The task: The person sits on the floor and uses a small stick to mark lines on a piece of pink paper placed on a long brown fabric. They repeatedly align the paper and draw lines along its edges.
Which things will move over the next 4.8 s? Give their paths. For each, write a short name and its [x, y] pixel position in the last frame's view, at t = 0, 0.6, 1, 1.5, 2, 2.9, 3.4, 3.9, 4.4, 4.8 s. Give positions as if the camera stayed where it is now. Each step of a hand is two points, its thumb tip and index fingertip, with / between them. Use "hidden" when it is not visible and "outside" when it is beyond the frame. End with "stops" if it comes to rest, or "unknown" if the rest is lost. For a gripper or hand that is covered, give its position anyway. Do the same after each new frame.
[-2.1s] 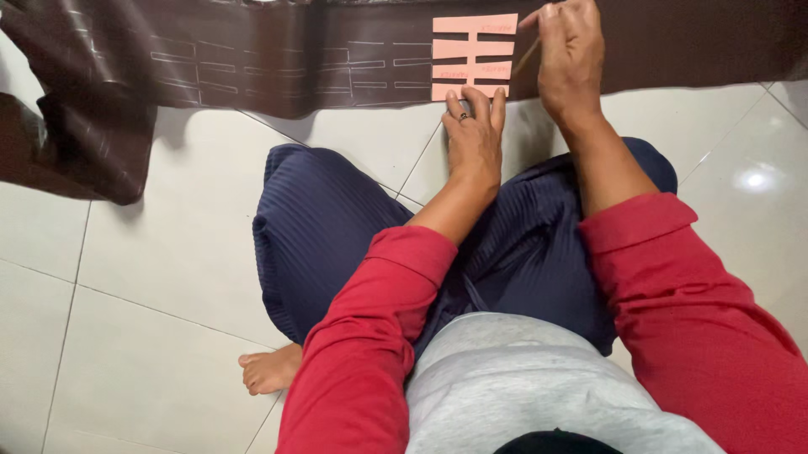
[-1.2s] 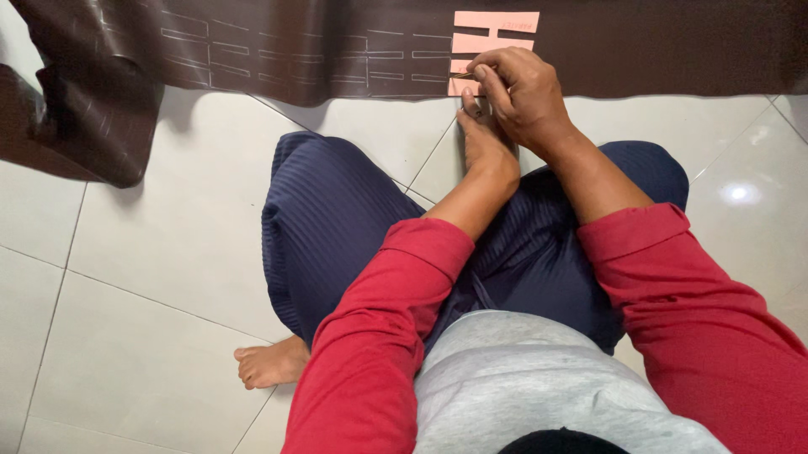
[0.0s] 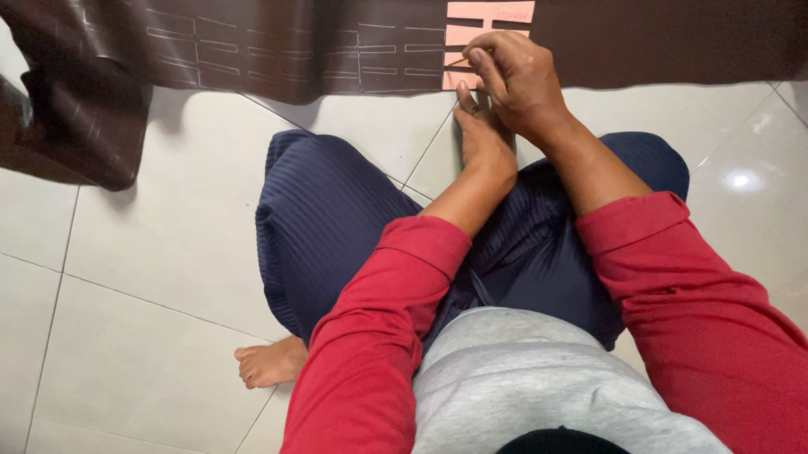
pink slotted paper template: [477, 34] [458, 33] [474, 26] [460, 16] [458, 18] [499, 15] outside [526, 1] outside outside
thin marking stick: [460, 62] [448, 44] [485, 27] [453, 14] outside outside outside outside outside outside
left hand: [497, 135]/[496, 90] [492, 136]/[490, 88] [489, 119]/[497, 70] [496, 121]/[497, 74] [490, 116]/[496, 70] [507, 99]/[527, 49] [523, 94]/[550, 34] [531, 93]/[558, 34] [529, 89]/[553, 30] [535, 94]/[563, 32]
right hand: [473, 50]/[472, 50] [466, 41]/[465, 39] [500, 14]/[501, 16] [470, 5]/[470, 3] outside outside outside outside outside outside

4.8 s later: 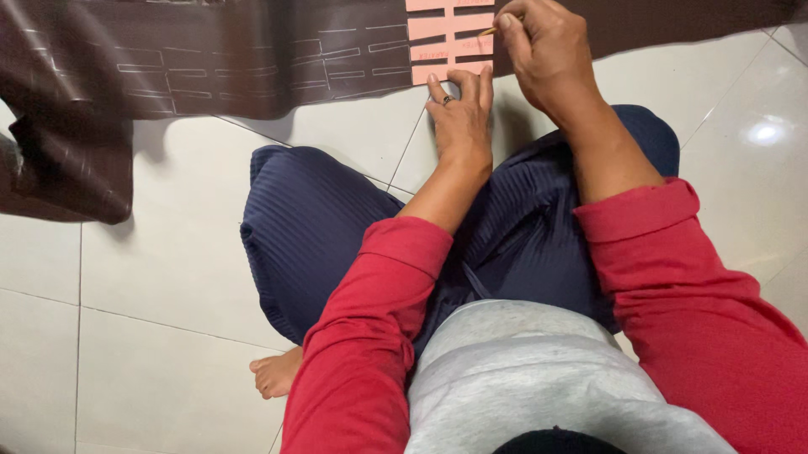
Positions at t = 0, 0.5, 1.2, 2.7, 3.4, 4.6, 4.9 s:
pink slotted paper template: [451, 37] [461, 43] [465, 46] [481, 43] [487, 50] [474, 53] [471, 54]
thin marking stick: [489, 30] [517, 37] [520, 57] [539, 86] [498, 87] hidden hidden
long brown fabric strip: [341, 49] [341, 49] [341, 49] [341, 49] [341, 49] [341, 49] [384, 60]
left hand: [469, 123]/[485, 65] [478, 127]/[493, 69] [481, 128]/[498, 72] [486, 83]/[483, 87] [459, 74]/[471, 75] [413, 59]/[406, 42] [390, 106]/[349, 28]
right hand: [508, 20]/[504, 23] [537, 23]/[531, 26] [536, 43]/[533, 49] [548, 67]/[549, 68] [506, 78]/[507, 74] unknown

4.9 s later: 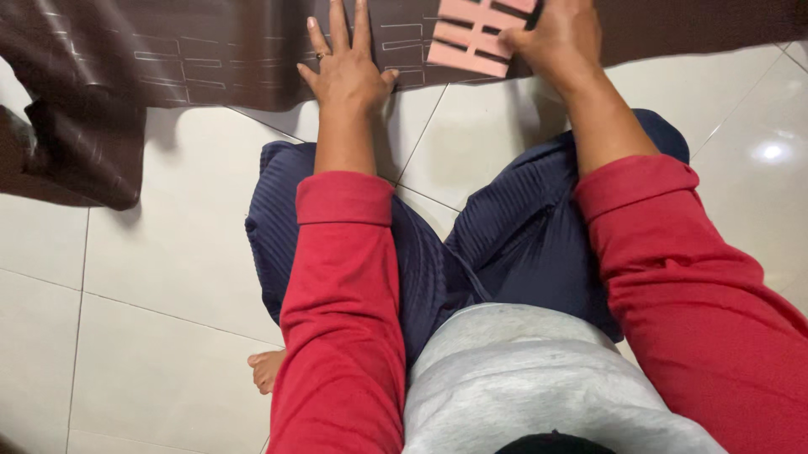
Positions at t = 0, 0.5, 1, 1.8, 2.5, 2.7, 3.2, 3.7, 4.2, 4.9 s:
pink slotted paper template: [478, 29] outside [465, 19] [451, 16] [435, 28] [435, 29] stops
long brown fabric strip: [391, 40] [368, 30] [275, 24] stops
left hand: [395, 79]/outside [312, 64]/outside [471, 145]/[436, 87] [454, 131]/[439, 73] [467, 143]/[430, 82] [467, 147]/[429, 84] [465, 149]/[427, 86] [464, 146]/[427, 85] [465, 147]/[425, 84] [460, 130]/[440, 64]
right hand: [509, 33]/[535, 1] outside outside outside outside outside outside outside outside outside

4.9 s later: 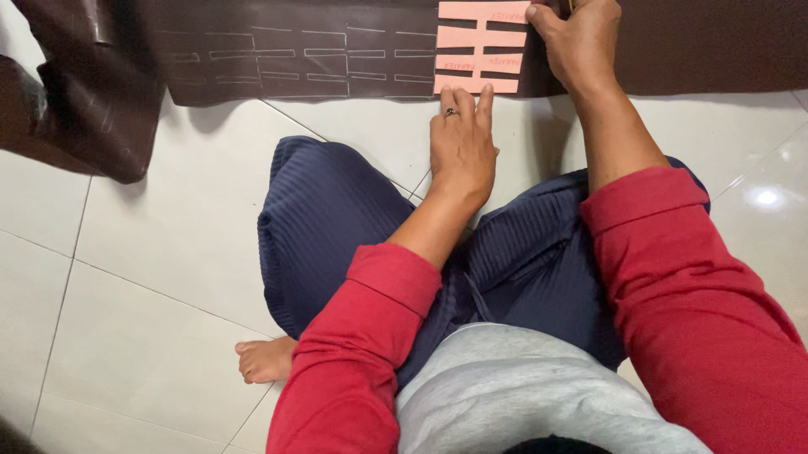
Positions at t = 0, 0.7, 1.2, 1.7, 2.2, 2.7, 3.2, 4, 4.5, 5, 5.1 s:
pink slotted paper template: [481, 47] [490, 37] [487, 21] [491, 25] [487, 22] [483, 19] [470, 22] [473, 37] [455, 46] [456, 36] [457, 36]
thin marking stick: hidden [482, 22] [466, 52] [481, 55] [475, 47] [459, 51] [456, 34] [475, 27] [443, 35] [446, 11] [447, 16]
left hand: [493, 149]/[485, 84] [490, 125]/[499, 71] [501, 126]/[501, 76] [498, 126]/[500, 74] [497, 124]/[498, 72] [498, 130]/[494, 81] [487, 118]/[494, 72] [474, 113]/[483, 73] [475, 121]/[474, 84] [476, 118]/[475, 80] [475, 117]/[476, 78]
right hand: [533, 8]/[542, 1] [520, 12]/[509, 20] [485, 42]/[486, 42] [495, 44]/[498, 46] [490, 33]/[494, 35] [471, 38]/[472, 40] [476, 29]/[474, 28] [485, 8]/[488, 12] [459, 25]/[460, 23] [460, 14]/[461, 12] [463, 16]/[465, 14]

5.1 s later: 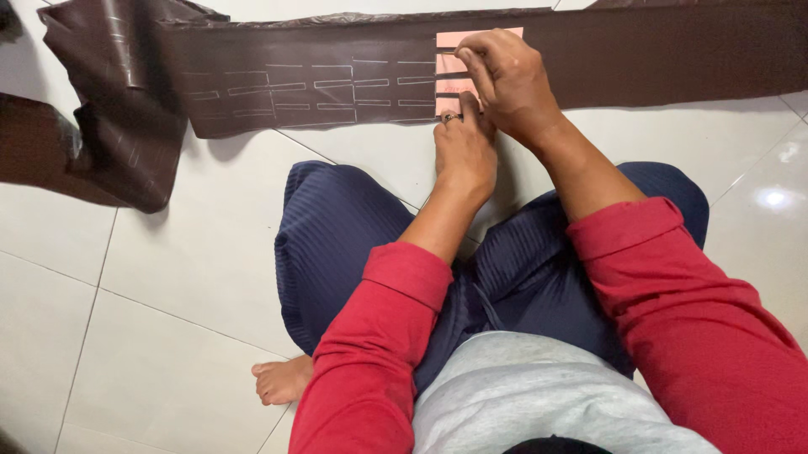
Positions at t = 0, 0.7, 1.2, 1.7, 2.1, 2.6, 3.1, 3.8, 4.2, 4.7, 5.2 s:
thin marking stick: [449, 53] [491, 51] [523, 52] [520, 63] [504, 61] [479, 69] [481, 69] [514, 66] [475, 74] [509, 74] [509, 91]
left hand: [479, 143]/[478, 106] [487, 160]/[481, 106] [480, 156]/[477, 106] [482, 157]/[474, 105] [482, 156]/[475, 102] [473, 143]/[475, 102] [474, 153]/[473, 104] [476, 157]/[472, 104] [465, 145]/[471, 104] [473, 161]/[472, 103] [473, 161]/[470, 104]
right hand: [465, 53]/[467, 51] [508, 39]/[509, 41] [545, 42]/[543, 43] [539, 50]/[538, 51] [524, 49]/[523, 49] [494, 58]/[496, 60] [497, 56]/[501, 58] [532, 51]/[531, 55] [487, 66]/[489, 68] [525, 64]/[524, 65] [519, 73]/[522, 76]

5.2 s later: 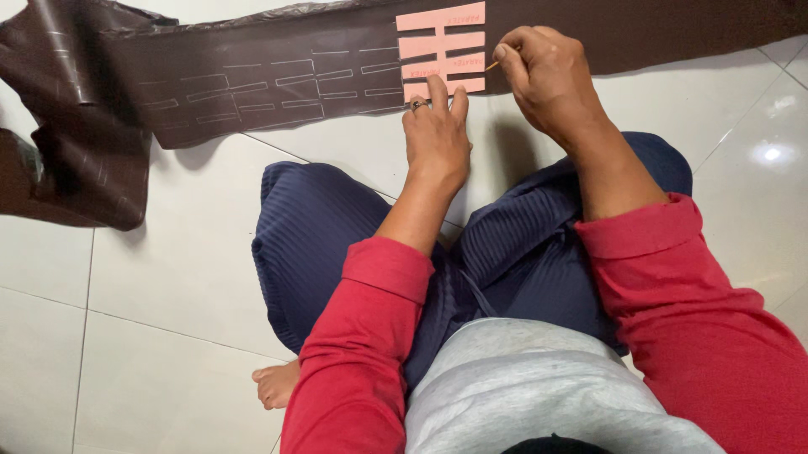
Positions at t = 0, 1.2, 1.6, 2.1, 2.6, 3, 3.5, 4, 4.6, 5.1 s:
pink slotted paper template: [441, 52] [442, 52] [440, 53] [444, 47] [444, 43] [444, 49] [434, 49] outside [456, 40] [431, 40]
thin marking stick: [492, 66] [489, 72] [489, 79] [488, 85] [421, 94] [470, 78] [526, 60] [579, 43] hidden hidden
long brown fabric strip: [341, 61] [341, 61] [341, 61] [341, 61] [341, 61] [341, 61] [341, 61] [403, 38] [358, 42] [337, 47]
left hand: [465, 143]/[456, 85] [462, 141]/[456, 83] [459, 138]/[455, 87] [431, 79]/[431, 84] [419, 81]/[429, 72] [421, 76]/[432, 66] [408, 62]/[367, 15] [416, 81]/[355, 14] [351, 101]/[288, 34] [470, 148]/[433, 86]
right hand: [501, 46]/[505, 49] [499, 60]/[503, 59] [500, 67]/[501, 70] [494, 71]/[496, 71] [433, 90]/[434, 86] [485, 27]/[490, 37] [468, 68]/outside outside [492, 14]/outside [469, 4]/outside

